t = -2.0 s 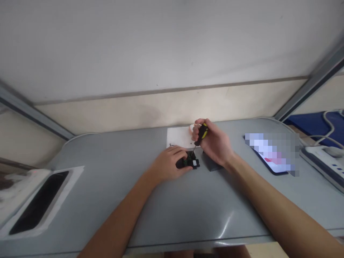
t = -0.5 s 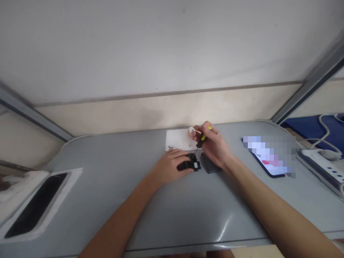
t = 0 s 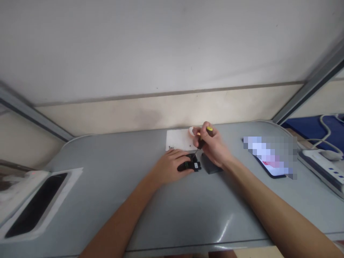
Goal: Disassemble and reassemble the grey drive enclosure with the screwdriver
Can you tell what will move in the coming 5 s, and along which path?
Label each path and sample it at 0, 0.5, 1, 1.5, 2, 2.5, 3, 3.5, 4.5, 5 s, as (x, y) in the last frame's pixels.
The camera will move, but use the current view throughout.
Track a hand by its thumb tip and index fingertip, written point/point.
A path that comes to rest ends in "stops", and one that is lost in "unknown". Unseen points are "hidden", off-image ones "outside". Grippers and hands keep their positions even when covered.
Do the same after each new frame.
right hand: (203, 126)/(204, 134) (204, 125)/(206, 132) (209, 121)/(209, 134) (210, 119)/(205, 132) (212, 119)/(204, 130) (208, 120)/(200, 127) (208, 120)/(200, 129) (205, 122)/(203, 132) (208, 120)/(201, 128) (211, 119)/(199, 126)

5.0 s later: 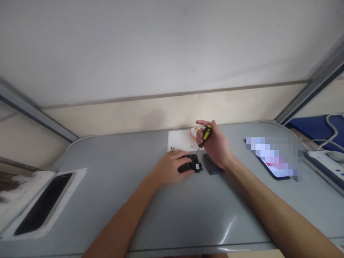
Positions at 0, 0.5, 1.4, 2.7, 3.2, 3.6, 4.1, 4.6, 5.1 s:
black and yellow screwdriver: (203, 142) (202, 141) (202, 141) (203, 142) (202, 142) (202, 142) (207, 132) (204, 134) (201, 135)
tiny black screw: (192, 146) (192, 146) (192, 146) (192, 146) (192, 146) (192, 146) (192, 147) (185, 149) (181, 152)
left hand: (193, 171)/(193, 165) (194, 171)/(193, 165) (194, 170)/(193, 164) (194, 170)/(193, 164) (194, 170)/(193, 164) (194, 171)/(193, 165) (183, 157)/(186, 156) (181, 154)/(183, 151) (182, 153)/(182, 155)
right hand: (213, 120)/(201, 127) (211, 120)/(201, 128) (211, 120)/(203, 128) (213, 119)/(204, 128) (211, 121)/(202, 129) (204, 126)/(200, 132) (214, 120)/(213, 127) (213, 120)/(209, 128) (212, 121)/(205, 130)

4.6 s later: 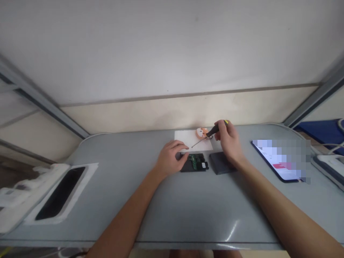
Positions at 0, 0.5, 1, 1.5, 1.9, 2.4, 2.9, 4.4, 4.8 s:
black and yellow screwdriver: (211, 133) (208, 134) (207, 135) (202, 138) (201, 139) (202, 140) (201, 140) (199, 142) (198, 142)
tiny black screw: (192, 148) (188, 150) (188, 151) (187, 154) (186, 154) hidden hidden hidden hidden
left hand: (188, 152)/(189, 150) (189, 152)/(189, 153) (188, 152)/(189, 153) (177, 150)/(183, 153) (179, 152)/(185, 155) (180, 154)/(186, 157) stops
right hand: (221, 120)/(216, 128) (219, 121)/(212, 130) (217, 122)/(211, 130) (208, 128)/(205, 133) (206, 130)/(203, 134) (206, 130)/(203, 134) (206, 130)/(204, 134) (204, 133)/(203, 135) (199, 133)/(201, 136)

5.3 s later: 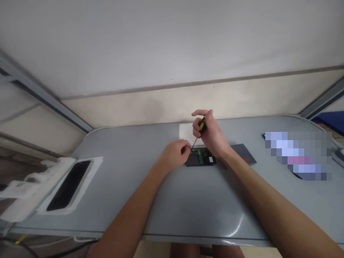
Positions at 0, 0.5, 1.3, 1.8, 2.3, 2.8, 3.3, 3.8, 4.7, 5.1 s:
black and yellow screwdriver: (198, 135) (199, 134) (200, 133) (201, 132) (203, 132) (205, 132) stops
right hand: (206, 110)/(196, 119) (208, 112)/(199, 121) (209, 111)/(199, 119) (208, 110)/(204, 119) (204, 114)/(204, 122) (205, 114)/(206, 124) (206, 114)/(209, 122) (210, 112)/(205, 122) (212, 110)/(207, 120) (214, 109)/(208, 119)

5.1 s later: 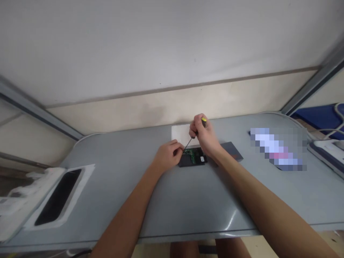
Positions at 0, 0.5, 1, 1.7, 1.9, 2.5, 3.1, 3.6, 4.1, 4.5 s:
black and yellow screwdriver: (195, 135) (194, 134) (191, 134) (194, 136) (189, 135) (195, 133) (220, 133) (226, 136) (214, 137) (213, 138)
left hand: (179, 149)/(184, 152) (179, 149)/(184, 152) (179, 149)/(184, 152) (181, 151)/(185, 152) (180, 151)/(184, 153) (181, 150)/(185, 153) (187, 169)/(190, 151) (198, 164)/(200, 150) (200, 164)/(199, 154) (200, 164)/(200, 154)
right hand: (200, 112)/(196, 121) (203, 110)/(194, 122) (200, 112)/(191, 120) (198, 114)/(195, 122) (195, 115)/(191, 120) (192, 117)/(196, 122) (221, 138)/(217, 131) (248, 101)/(239, 126) (218, 111)/(222, 129) (215, 113)/(221, 130)

